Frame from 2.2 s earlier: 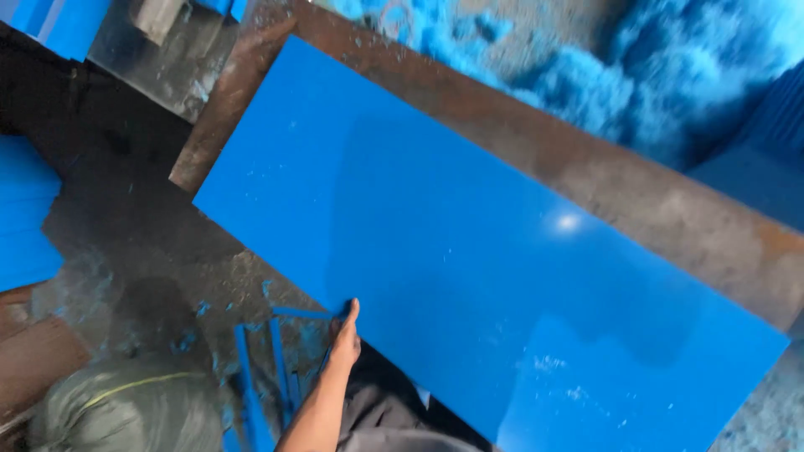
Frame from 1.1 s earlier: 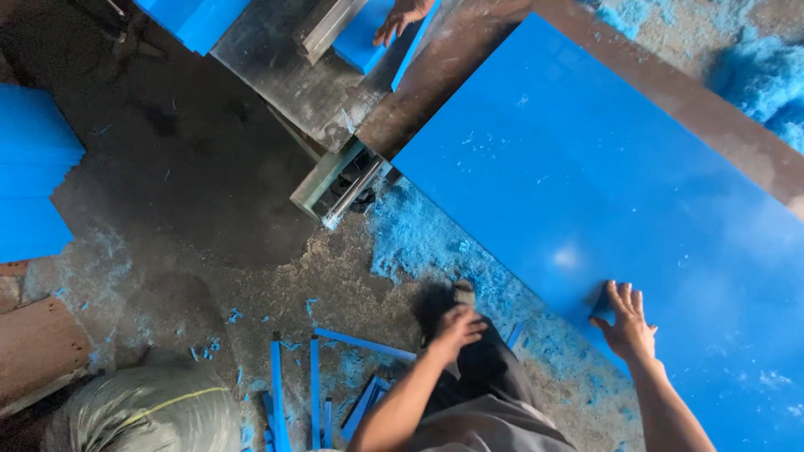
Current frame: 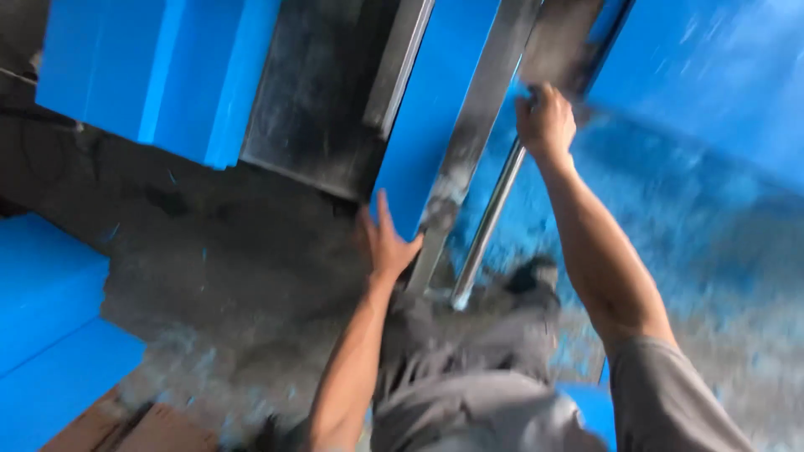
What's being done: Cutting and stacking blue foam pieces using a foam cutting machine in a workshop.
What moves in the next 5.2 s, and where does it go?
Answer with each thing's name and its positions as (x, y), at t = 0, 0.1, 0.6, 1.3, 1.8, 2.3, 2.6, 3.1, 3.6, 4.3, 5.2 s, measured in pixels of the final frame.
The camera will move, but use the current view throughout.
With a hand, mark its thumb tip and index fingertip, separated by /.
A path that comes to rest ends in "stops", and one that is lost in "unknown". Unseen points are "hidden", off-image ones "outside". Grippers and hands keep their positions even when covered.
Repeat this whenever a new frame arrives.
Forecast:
single blue foam plank: (433, 107) (415, 114) (389, 265) (170, 74) (171, 1) hidden hidden hidden hidden hidden hidden
stack of blue foam planks: (207, 78) (207, 78) (207, 78) (207, 78) (207, 78) (232, 54) (223, 95) (212, 184) (217, 196) (336, 437) outside
left hand: (422, 241)/(378, 197) (414, 243)/(378, 201) (359, 372)/(337, 300) (162, 219)/(172, 208) outside outside outside (260, 31)/(250, 50) (252, 47)/(245, 67) (434, 336)/(418, 313) outside
right hand: (519, 99)/(531, 85) (487, 144)/(494, 148) (395, 275)/(426, 261) (194, 103)/(244, 82) (236, 144)/(256, 135) (231, 203)/(221, 189) (231, 237)/(228, 216) (226, 319)/(230, 287) (247, 319)/(247, 296) outside outside

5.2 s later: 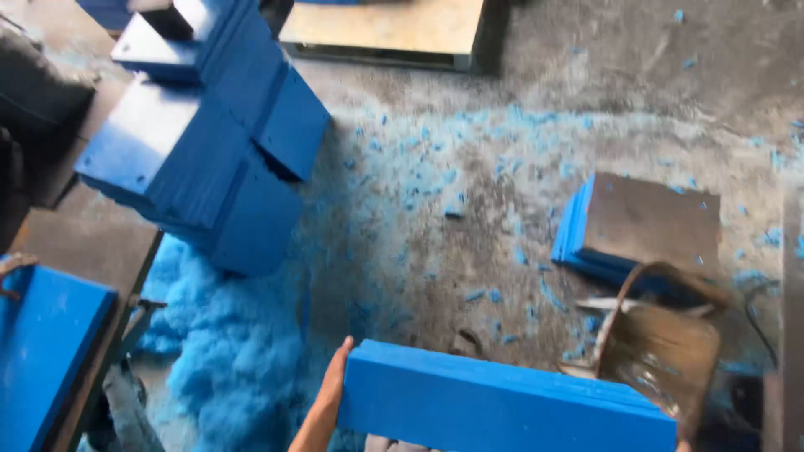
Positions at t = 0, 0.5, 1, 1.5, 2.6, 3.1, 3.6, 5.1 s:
stack of blue foam planks: (502, 404) (555, 121) outside outside outside outside outside hidden
left hand: (350, 329)/(359, 335) (430, 76)/(442, 96) outside outside outside outside outside outside
right hand: (692, 364)/(670, 359) (690, 69)/(672, 74) outside outside outside outside outside outside

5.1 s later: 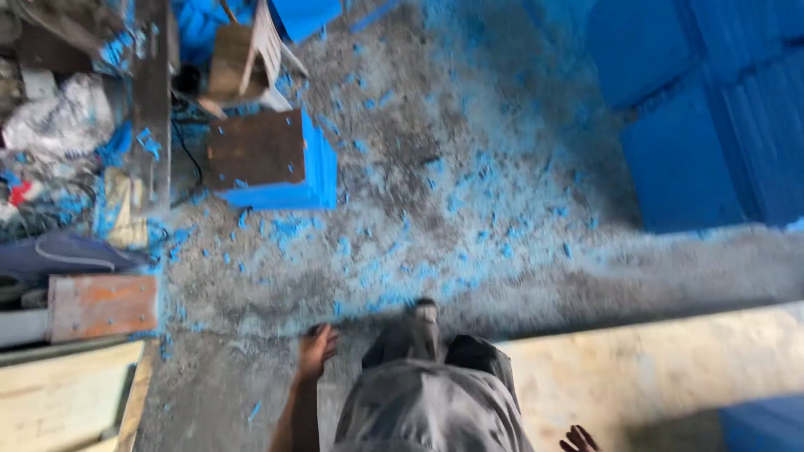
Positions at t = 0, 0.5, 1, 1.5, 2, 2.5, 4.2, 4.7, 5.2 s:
left hand: (331, 312)/(333, 312) (307, 136)/(311, 142) outside outside outside outside outside outside outside
right hand: (576, 412)/(571, 398) (486, 108)/(488, 112) outside outside outside outside outside outside outside

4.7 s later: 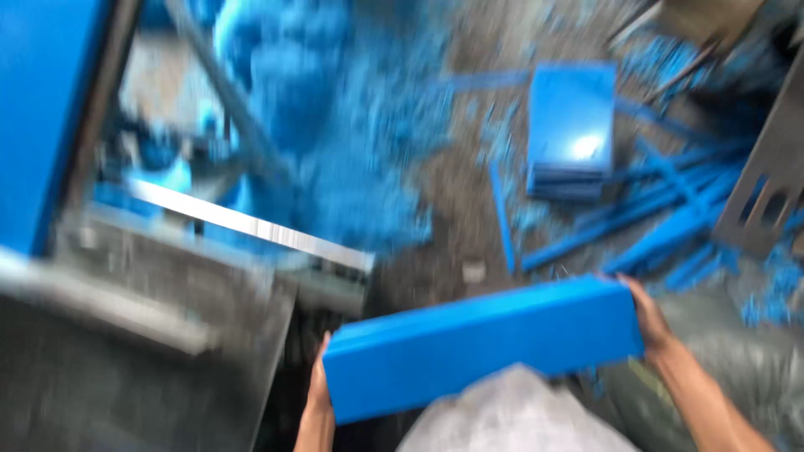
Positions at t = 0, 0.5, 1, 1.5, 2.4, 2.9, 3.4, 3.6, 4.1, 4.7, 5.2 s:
stack of blue foam planks: (484, 349) (554, 86) outside outside outside outside outside outside outside outside hidden
left hand: (327, 347)/(352, 354) (386, 46)/(400, 73) outside outside outside outside outside outside outside outside outside
right hand: (625, 282)/(596, 280) (702, 55)/(665, 69) outside outside outside outside outside outside outside outside outside

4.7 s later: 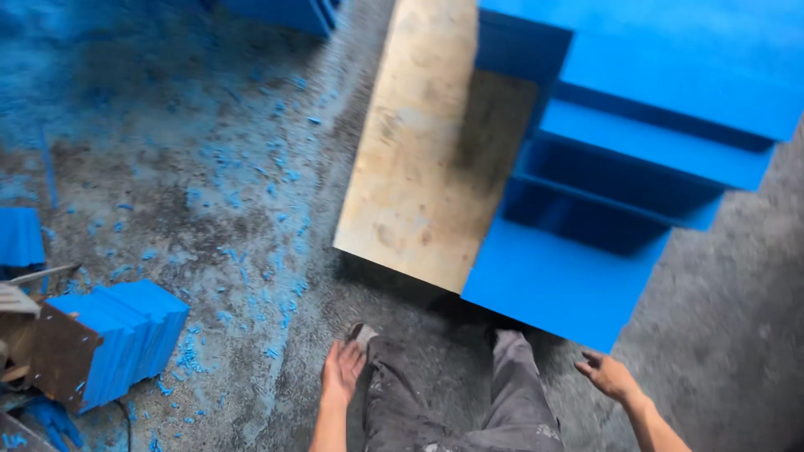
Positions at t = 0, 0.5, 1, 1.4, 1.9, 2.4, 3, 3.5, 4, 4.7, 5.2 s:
left hand: (335, 338)/(347, 335) (207, 403)/(221, 394) (103, 365)/(118, 361) (15, 328)/(33, 324) outside unknown
right hand: (579, 367)/(589, 356) (316, 339)/(325, 313) (151, 223)/(159, 208) outside outside outside outside outside outside outside outside

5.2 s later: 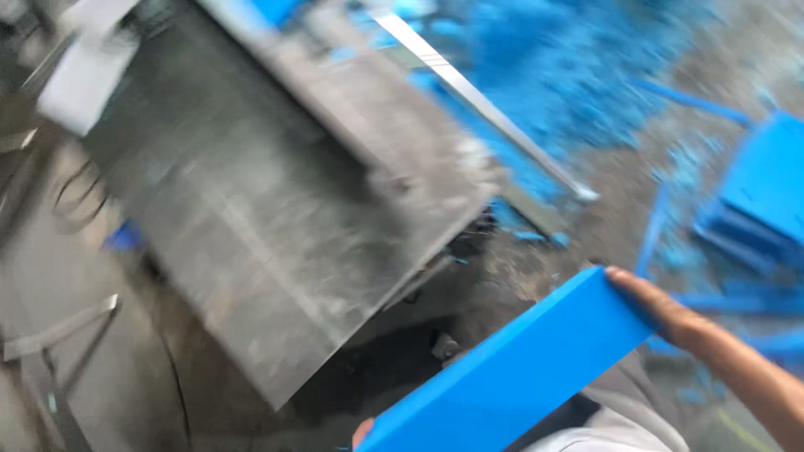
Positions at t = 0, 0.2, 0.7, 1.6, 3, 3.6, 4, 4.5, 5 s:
stack of blue foam planks: (509, 370) (668, 343) outside outside outside outside outside outside outside
right hand: (609, 278)/(592, 278) outside/(792, 296) outside outside outside outside outside outside outside

